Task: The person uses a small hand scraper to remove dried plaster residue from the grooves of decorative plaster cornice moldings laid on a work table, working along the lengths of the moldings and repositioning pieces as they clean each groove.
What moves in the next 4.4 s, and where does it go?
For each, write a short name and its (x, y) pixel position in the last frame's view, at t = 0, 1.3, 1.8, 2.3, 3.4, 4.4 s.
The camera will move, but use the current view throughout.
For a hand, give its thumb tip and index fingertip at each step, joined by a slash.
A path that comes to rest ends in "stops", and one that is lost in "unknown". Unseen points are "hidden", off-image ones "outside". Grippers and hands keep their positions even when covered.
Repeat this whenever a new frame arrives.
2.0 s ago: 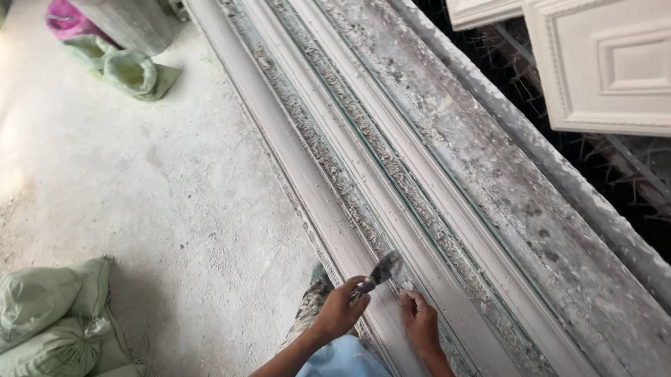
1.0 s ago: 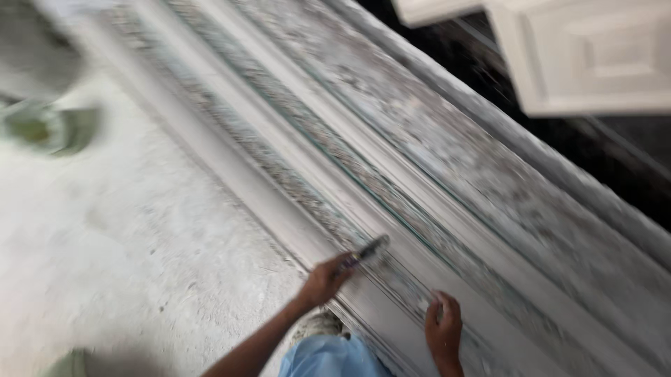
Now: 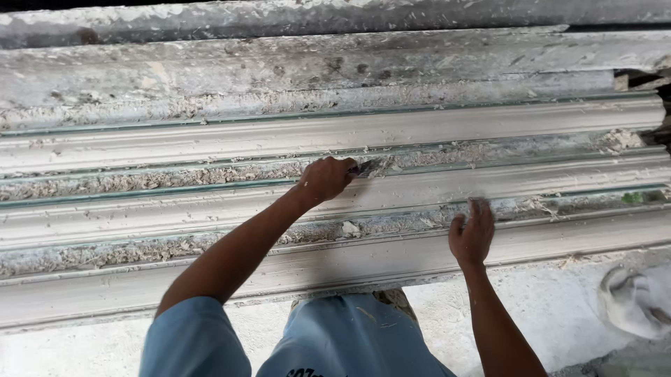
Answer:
small metal hand scraper with purple handle: (362, 169) (338, 186) (426, 173) (358, 174) (393, 174) (416, 179)
left hand: (354, 175)/(351, 171) (315, 194)/(334, 184) (412, 176)/(426, 168) (350, 178)/(356, 172) (374, 183)/(393, 174) (410, 191)/(394, 192)
right hand: (460, 214)/(470, 199) (453, 219)/(467, 201) (455, 220)/(468, 202) (455, 220)/(468, 204) (455, 222)/(463, 203) (439, 218)/(457, 199)

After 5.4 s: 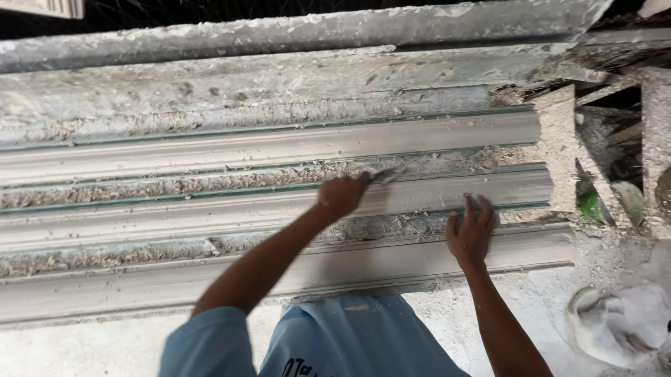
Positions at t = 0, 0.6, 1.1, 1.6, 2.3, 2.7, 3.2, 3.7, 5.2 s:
small metal hand scraper with purple handle: (373, 178) (289, 182) (347, 183) (367, 188) (421, 186) (352, 192) (379, 184) hidden (502, 170)
left hand: (367, 186)/(362, 179) (283, 190)/(284, 177) (335, 193)/(339, 181) (346, 196)/(359, 184) (401, 196)/(401, 190) (346, 200)/(353, 190) (368, 198)/(362, 191) (457, 185)/(450, 184) (484, 176)/(488, 170)
right hand: (455, 215)/(467, 196) (454, 215)/(466, 197) (456, 216)/(467, 198) (453, 216)/(466, 198) (476, 225)/(490, 209) stops

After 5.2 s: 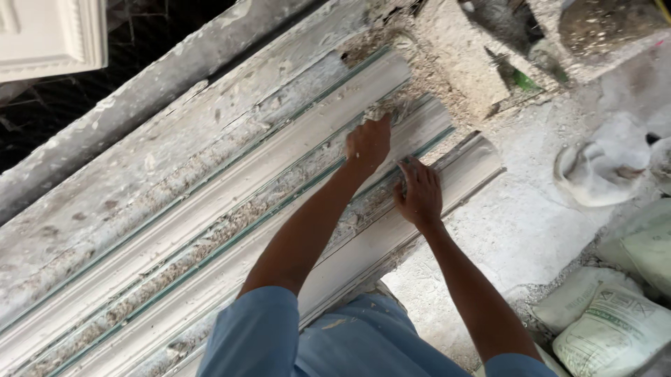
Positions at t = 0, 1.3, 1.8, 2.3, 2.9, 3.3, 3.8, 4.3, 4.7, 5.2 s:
small metal hand scraper with purple handle: (392, 116) (366, 149) (359, 153) (362, 152) (376, 144) (387, 137) (387, 129) (390, 129) (395, 126) (386, 117)
left hand: (379, 132)/(382, 123) (349, 171)/(353, 151) (344, 177)/(347, 158) (349, 173)/(351, 155) (362, 167)/(363, 151) (366, 162)/(365, 150) (370, 148)/(370, 142) (388, 144)/(386, 136) (389, 134)/(385, 136) (379, 129)/(379, 127)

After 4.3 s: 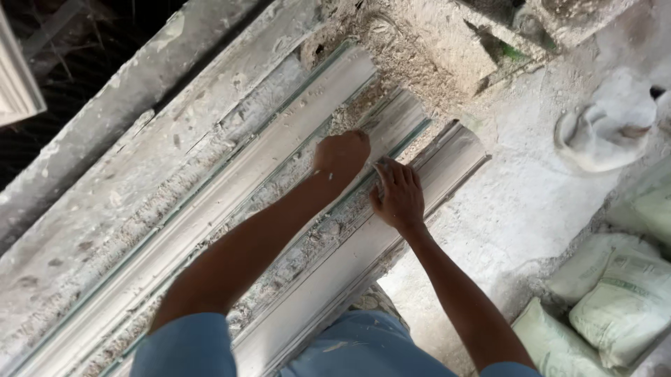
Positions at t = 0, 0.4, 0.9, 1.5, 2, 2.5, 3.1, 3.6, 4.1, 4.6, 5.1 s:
small metal hand scraper with purple handle: (364, 128) (368, 125) (357, 116) (378, 101) (315, 69) (301, 62) (293, 74) (278, 97) (307, 62) (294, 73) (281, 84)
left hand: (363, 144)/(361, 135) (363, 134)/(359, 136) (351, 130)/(352, 128) (370, 117)/(369, 118) (318, 81)/(320, 71) (293, 78)/(296, 64) (285, 97)/(291, 85) (273, 109)/(280, 97) (304, 63)/(313, 71) (298, 79)/(297, 86) (280, 80)/(284, 92)

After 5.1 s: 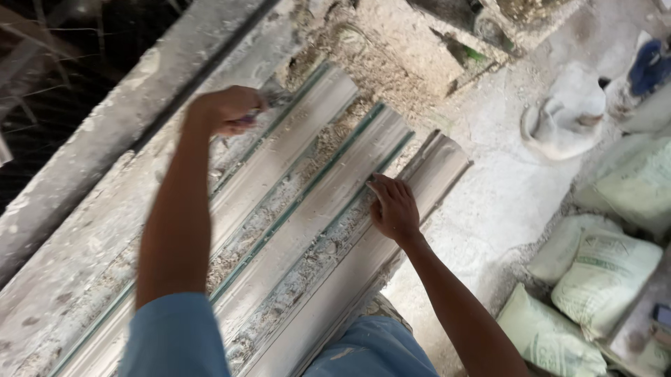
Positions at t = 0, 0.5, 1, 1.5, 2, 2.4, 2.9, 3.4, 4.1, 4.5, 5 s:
small metal hand scraper with purple handle: (260, 108) (283, 187) (253, 308) outside outside outside outside outside outside outside outside
left hand: (259, 103)/(264, 115) (281, 210)/(271, 188) (265, 332)/(251, 317) outside outside outside outside outside outside outside outside
right hand: (378, 199)/(372, 183) (377, 196)/(371, 179) (358, 190)/(351, 178) outside outside outside outside outside outside outside outside

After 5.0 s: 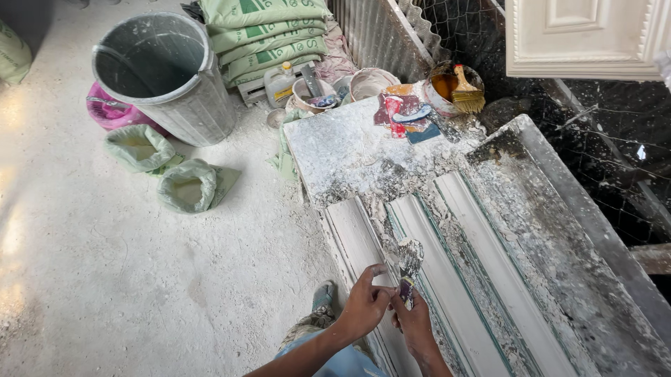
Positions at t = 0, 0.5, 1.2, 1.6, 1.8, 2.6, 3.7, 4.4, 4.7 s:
small metal hand scraper with purple handle: (407, 275) (407, 303) (424, 304) (423, 304) (408, 276) (388, 237) (350, 369) outside (338, 347)
left hand: (383, 291)/(385, 269) (393, 290)/(394, 262) (408, 287)/(413, 274) (402, 290)/(401, 279) (400, 274)/(398, 261) (380, 236)/(382, 219) (327, 371)/(331, 358) outside (311, 337)/(331, 330)
right hand: (392, 296)/(393, 295) (402, 313)/(410, 294) (421, 314)/(428, 297) (420, 311)/(423, 293) (410, 291)/(413, 274) (387, 244)/(393, 232) outside outside outside

